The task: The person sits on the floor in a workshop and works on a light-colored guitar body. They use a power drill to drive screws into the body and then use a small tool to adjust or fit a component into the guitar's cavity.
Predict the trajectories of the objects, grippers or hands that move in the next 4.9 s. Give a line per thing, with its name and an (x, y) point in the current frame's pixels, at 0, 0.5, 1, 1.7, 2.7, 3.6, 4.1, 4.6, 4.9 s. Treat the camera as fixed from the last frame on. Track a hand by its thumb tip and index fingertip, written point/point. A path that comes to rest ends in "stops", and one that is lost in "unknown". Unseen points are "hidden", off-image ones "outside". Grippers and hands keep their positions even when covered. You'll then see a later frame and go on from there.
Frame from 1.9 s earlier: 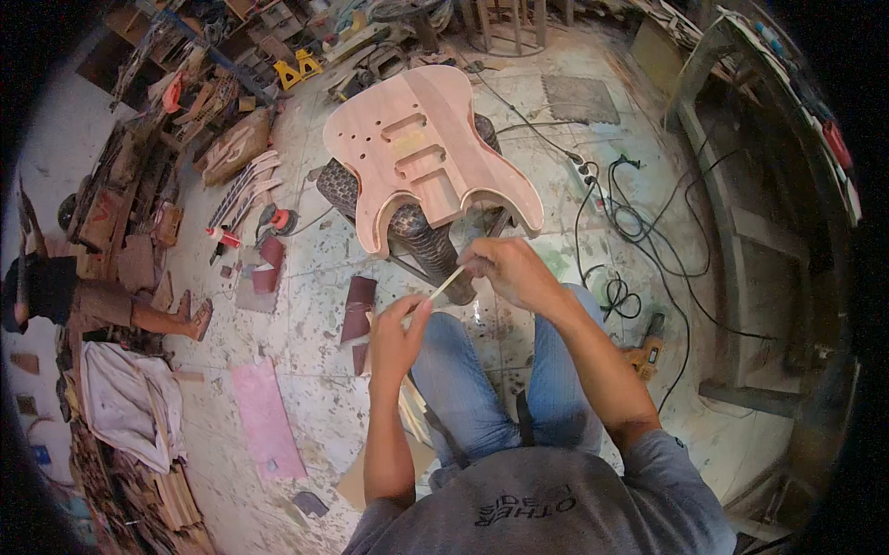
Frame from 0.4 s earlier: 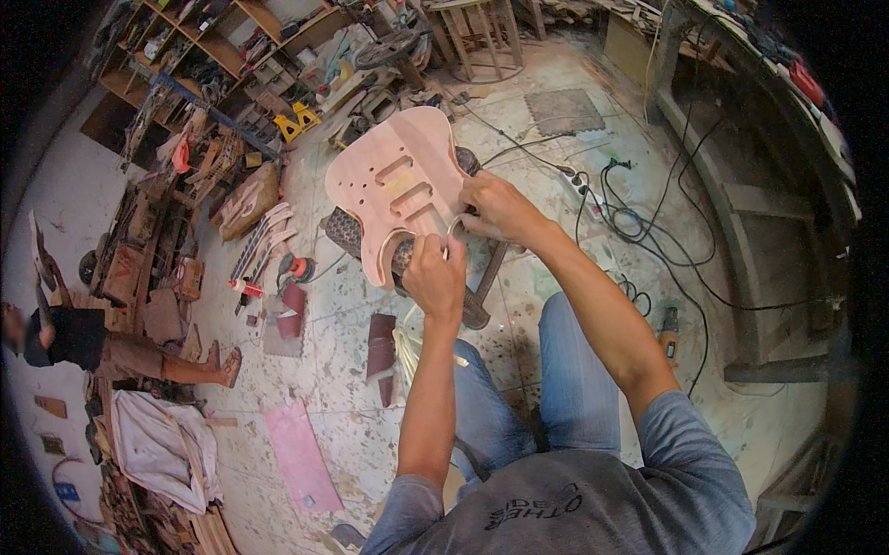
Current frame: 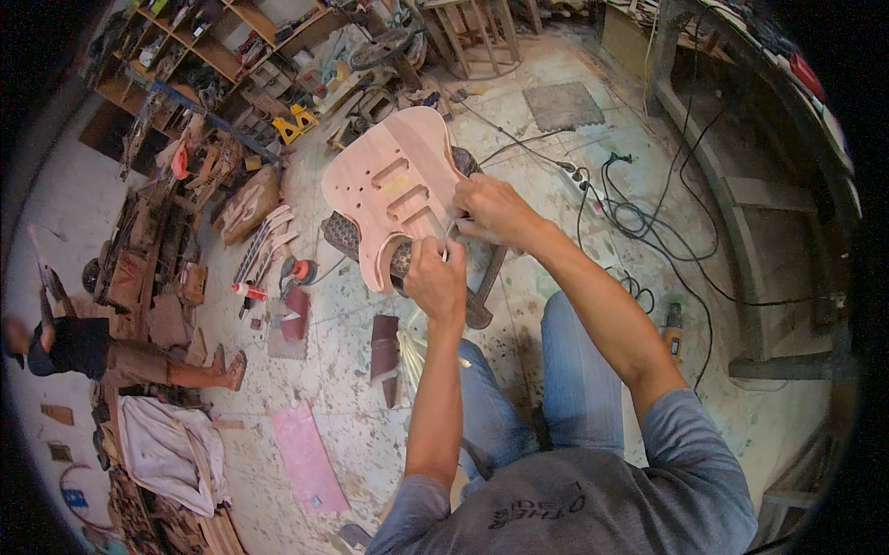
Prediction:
short cream binding strip: (450, 233) (448, 232) (450, 226) (446, 236) (448, 277) (515, 301) (536, 286) (516, 279) (533, 297)
red utility knife: hidden hidden hidden hidden (603, 265) (602, 297) (548, 323) (543, 325) (577, 298)
left hand: (448, 241)/(440, 253) (450, 233)/(440, 246) (448, 232)/(439, 244) (442, 246)/(437, 249) (434, 296)/(431, 302) (503, 311)/(500, 316) (520, 299)/(519, 307) (505, 292)/(504, 300) (517, 311)/(516, 316)
right hand: (467, 224)/(469, 216) (464, 222)/(463, 212) (465, 221)/(471, 209) (464, 222)/(472, 209) (585, 260)/(587, 266) (596, 299)/(599, 298) (548, 333)/(553, 317) (544, 349)/(547, 338) (553, 308)/(560, 316)

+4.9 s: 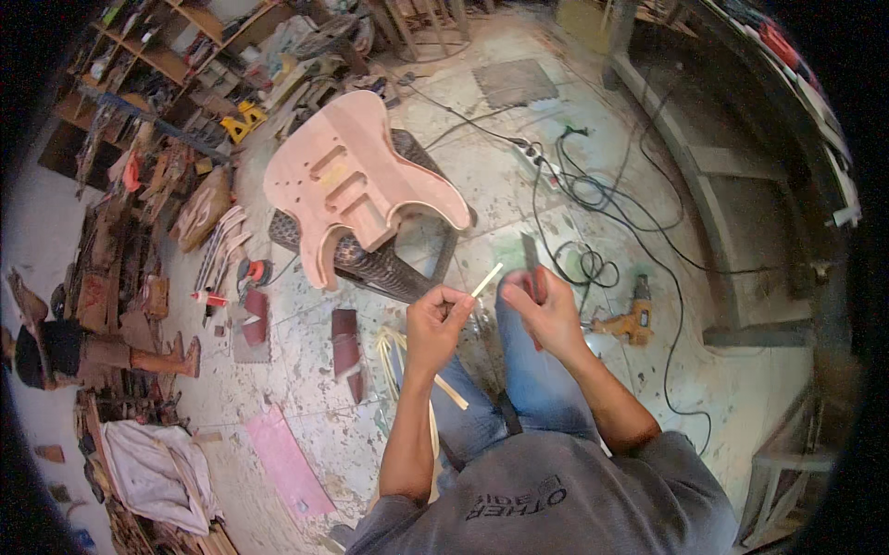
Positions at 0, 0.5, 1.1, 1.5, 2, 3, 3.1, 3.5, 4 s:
short cream binding strip: (486, 280) (488, 305) (508, 304) (530, 311) (492, 275) (489, 277) (493, 274) (535, 240) (562, 194)
red utility knife: (533, 277) (515, 298) (550, 288) (574, 313) (593, 371) (598, 380) stops
yellow heat gun: (638, 319) (638, 319) (638, 319) (638, 319) (638, 319) (644, 309) (651, 308) (716, 266) (727, 290)
left hand: (470, 296)/(470, 301) (484, 314)/(477, 316) (451, 321)/(444, 306) (520, 315)/(517, 317) (481, 284)/(482, 291) (481, 290)/(480, 288) (485, 285)/(483, 283) (526, 254)/(506, 250) (555, 209)/(531, 210)
right hand: (508, 290)/(517, 298) (497, 287)/(497, 296) (514, 287)/(516, 297) (550, 303)/(542, 314) (584, 369)/(593, 378) (622, 315)/(620, 313) (629, 311)/(628, 307) (676, 290)/(676, 286) (633, 299)/(641, 298)

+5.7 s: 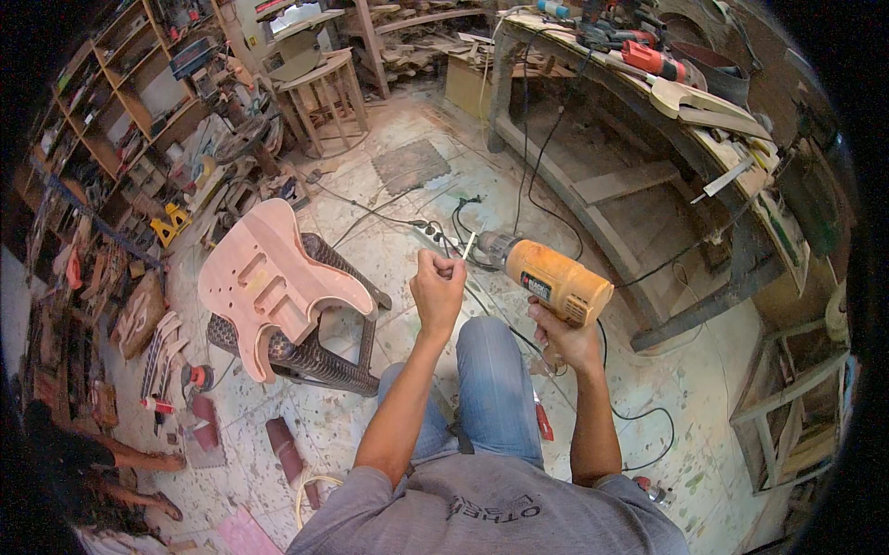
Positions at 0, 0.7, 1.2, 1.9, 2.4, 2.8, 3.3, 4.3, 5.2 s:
short cream binding strip: (467, 248) (464, 248) (461, 247) (458, 247) (460, 248) (458, 249) (459, 249) (323, 339) (311, 314)
yellow heat gun: (551, 279) (549, 278) (548, 283) (552, 278) (546, 278) (552, 276) (550, 278) (562, 364) (540, 357)
left hand: (459, 261)/(444, 266) (456, 261)/(440, 266) (452, 261)/(437, 264) (450, 262)/(434, 263) (451, 263)/(436, 264) (449, 263)/(434, 265) (449, 263)/(435, 264) (319, 363)/(316, 352) (308, 333)/(306, 325)
right hand: (531, 308)/(535, 302) (529, 307)/(534, 302) (532, 312)/(537, 306) (532, 313)/(539, 303) (531, 309)/(539, 297) (532, 308)/(539, 299) (535, 306)/(542, 298) (554, 370)/(545, 376) (324, 308)/(315, 298)

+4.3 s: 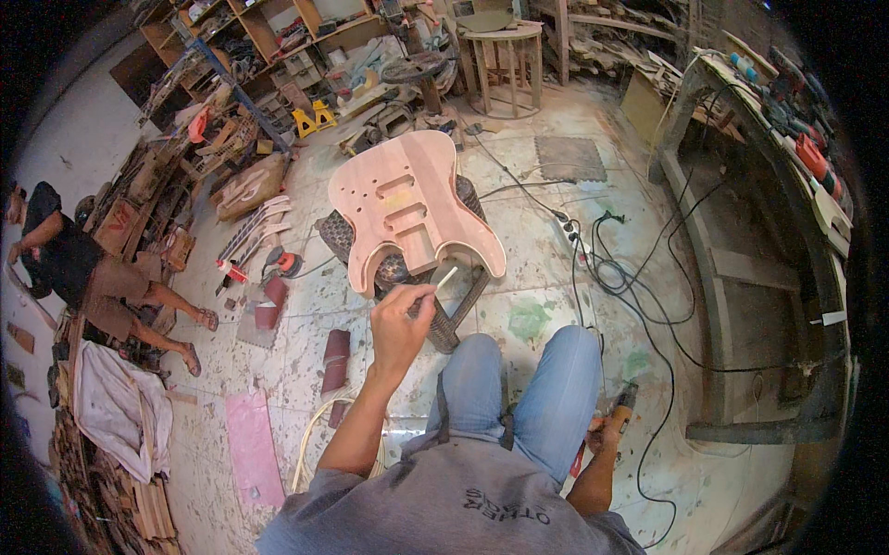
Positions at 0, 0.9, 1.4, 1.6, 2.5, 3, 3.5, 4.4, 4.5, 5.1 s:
short cream binding strip: (444, 279) (442, 251) stops
yellow heat gun: (621, 411) (624, 391) stops
left hand: (430, 299)/(433, 287) (430, 267)/(432, 259) (437, 263)/(433, 259) (438, 260)/(433, 262) (440, 260)/(432, 267) stops
right hand: (612, 413)/(601, 413) (457, 251)/(452, 238) (457, 248)/(456, 240) stops

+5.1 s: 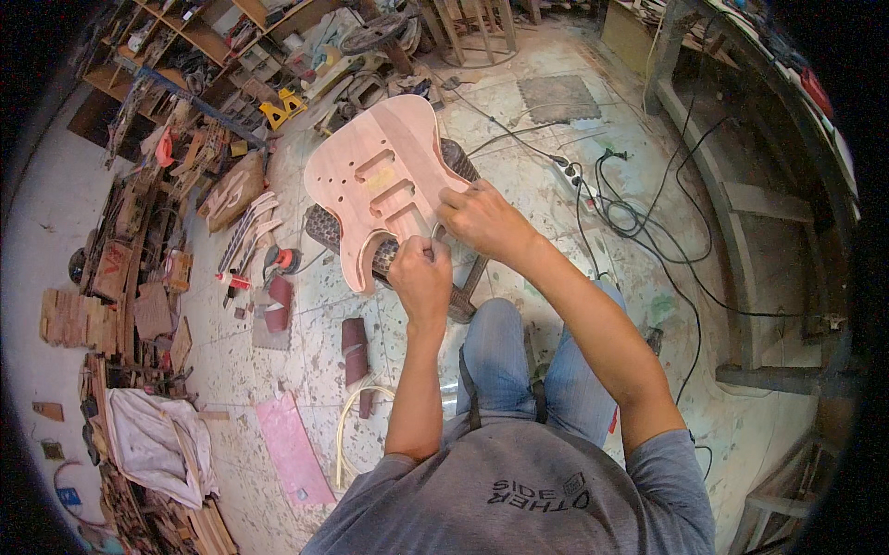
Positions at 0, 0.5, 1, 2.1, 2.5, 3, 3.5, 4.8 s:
right hand: (453, 224)/(453, 219) (446, 227)/(455, 219) (453, 222)/(455, 217) (452, 223)/(457, 211) (452, 221)/(457, 211) (452, 221)/(456, 213) (439, 233)/(436, 222) (443, 234)/(442, 225)

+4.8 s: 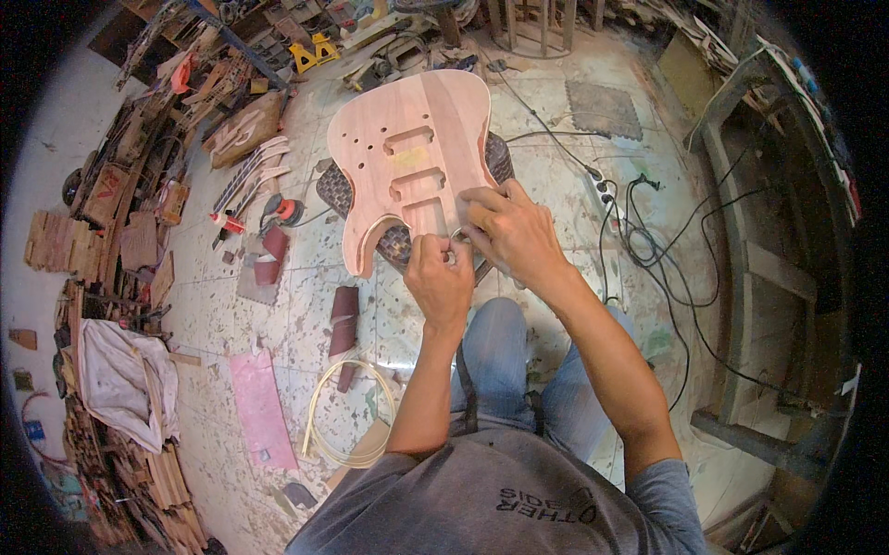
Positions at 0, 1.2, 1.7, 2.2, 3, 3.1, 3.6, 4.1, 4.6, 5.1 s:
left hand: (453, 240)/(447, 250) (450, 243)/(444, 254) (449, 240)/(445, 251) (449, 242)/(443, 255) (452, 243)/(444, 256) (450, 244)/(443, 256) (446, 242)/(438, 251) (444, 240)/(435, 252) (435, 237)/(426, 249) (437, 255)/(434, 259)

